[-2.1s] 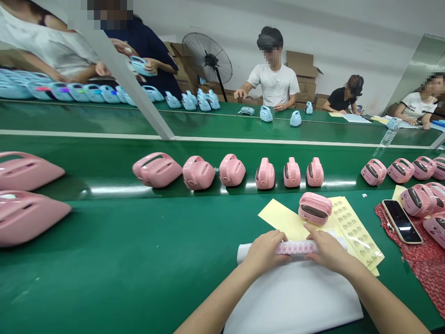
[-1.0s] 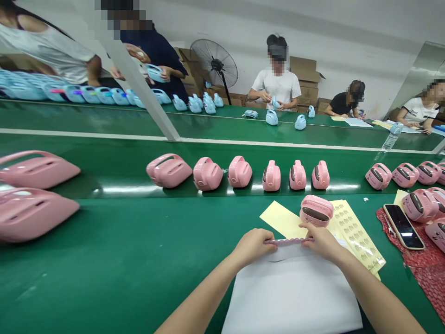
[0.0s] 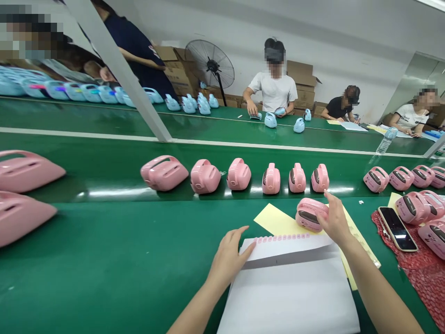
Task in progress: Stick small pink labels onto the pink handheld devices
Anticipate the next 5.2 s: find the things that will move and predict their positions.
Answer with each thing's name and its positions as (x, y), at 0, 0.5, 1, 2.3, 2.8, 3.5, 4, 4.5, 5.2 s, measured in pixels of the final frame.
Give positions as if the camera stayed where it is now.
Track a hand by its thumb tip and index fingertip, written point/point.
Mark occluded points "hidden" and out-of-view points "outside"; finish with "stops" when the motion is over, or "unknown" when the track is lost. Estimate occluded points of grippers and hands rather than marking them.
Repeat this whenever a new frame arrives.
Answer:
pink handheld device with handle: (312, 214) (313, 213) (317, 213) (315, 211) (281, 232) (276, 236) (274, 238) (274, 239) (252, 239)
left hand: (254, 241)/(252, 231) (280, 254)/(287, 245) (277, 277)/(299, 243) (288, 257)/(287, 231) (264, 250)/(278, 223) (250, 240)/(282, 217) (249, 242)/(281, 218) (246, 246)/(281, 224) (226, 253)/(246, 223)
right hand: (319, 211)/(320, 194) (328, 205)/(328, 184) (328, 208)/(331, 189) (326, 201)/(335, 178) (310, 206)/(323, 186) (293, 234)/(301, 209) (294, 239)/(298, 221) (289, 231)/(308, 199) (309, 266)/(301, 254)

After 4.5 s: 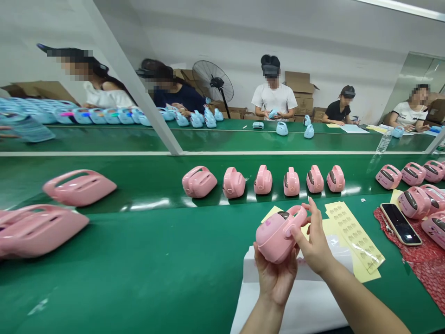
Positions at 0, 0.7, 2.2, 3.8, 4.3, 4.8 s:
pink handheld device with handle: (279, 235) (260, 234) (302, 244) (365, 173) stops
pink handheld device with handle: (335, 179) (335, 179) (335, 179) (335, 179) (325, 201) (259, 252)
left hand: (254, 242)/(285, 222) (237, 249)/(253, 223) (291, 277)/(297, 238) unknown
right hand: (292, 227)/(309, 197) (314, 261)/(306, 250) (312, 245)/(294, 223) (351, 174)/(360, 166) (339, 198)/(337, 187) (313, 243)/(312, 242)

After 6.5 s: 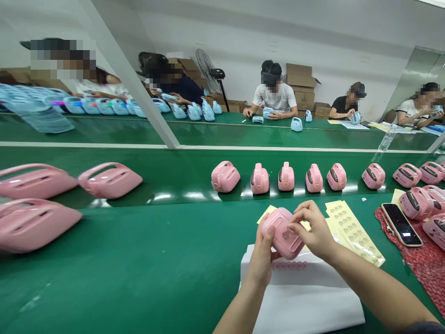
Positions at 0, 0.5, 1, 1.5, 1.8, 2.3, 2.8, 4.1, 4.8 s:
pink handheld device with handle: (282, 233) (272, 239) (271, 235) (276, 239) (276, 240) (276, 241) (276, 242) (291, 259) (291, 255)
right hand: (291, 222)/(291, 224) (310, 261)/(300, 245) (308, 239)/(313, 222) (297, 230)/(306, 221) (296, 231)/(305, 225) (295, 230)/(304, 222) (294, 237)/(299, 224) (298, 254)/(292, 228) (299, 253)/(290, 232)

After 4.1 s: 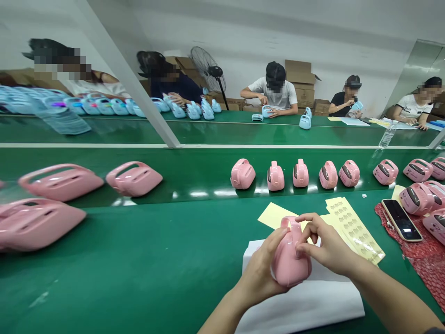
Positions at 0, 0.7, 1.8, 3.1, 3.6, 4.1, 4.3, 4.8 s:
pink handheld device with handle: (291, 254) (290, 250) (390, 167) (399, 167) stops
pink handheld device with handle: (349, 173) (349, 173) (349, 173) hidden (191, 251) stops
pink handheld device with handle: (327, 174) (327, 174) (327, 174) (327, 174) (342, 175) (291, 216) (260, 242) (264, 239)
right hand: (298, 249)/(291, 224) (298, 249)/(289, 228) (380, 170)/(388, 164) (303, 177)/(306, 162) (353, 172)/(361, 162) (312, 206)/(313, 197) (338, 190)/(338, 193) (339, 198)/(339, 198)

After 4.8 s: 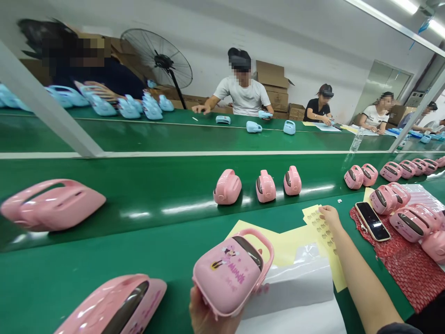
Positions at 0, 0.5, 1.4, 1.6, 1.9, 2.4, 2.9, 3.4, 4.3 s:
pink handheld device with handle: (232, 271) (240, 269) (252, 253) (252, 255) (251, 257) (218, 266) (228, 269) (239, 273) (209, 283)
left hand: (196, 286)/(211, 255) (209, 267)/(219, 246) (236, 251)/(229, 235) (236, 252)/(229, 238) (235, 253)/(228, 239) (196, 263)/(213, 243) (199, 275)/(220, 249) (218, 276)/(239, 248) (183, 299)/(206, 256)
right hand: (317, 206)/(318, 206) (318, 204)/(319, 203) (268, 241)/(273, 245) (261, 243)/(268, 247) (261, 246)/(265, 249) (271, 284)/(262, 262) (268, 261)/(275, 237) (257, 260)/(270, 239) (268, 294)/(261, 271)

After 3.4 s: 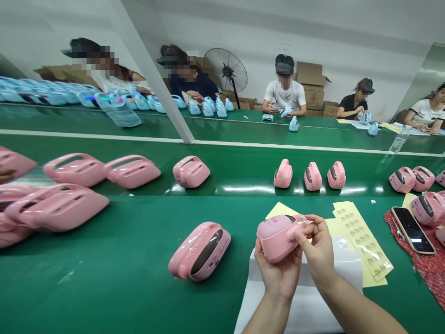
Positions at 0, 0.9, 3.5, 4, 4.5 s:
pink handheld device with handle: (281, 238) (260, 239) (366, 174) (376, 174) (376, 174)
pink handheld device with handle: (337, 175) (337, 175) (337, 175) (349, 185) (309, 249)
left hand: (264, 237)/(279, 221) (243, 246)/(256, 221) unknown
right hand: (295, 232)/(305, 218) (299, 264)/(296, 243) (360, 166)/(366, 163) (351, 191)/(356, 175) (342, 203)/(342, 205)

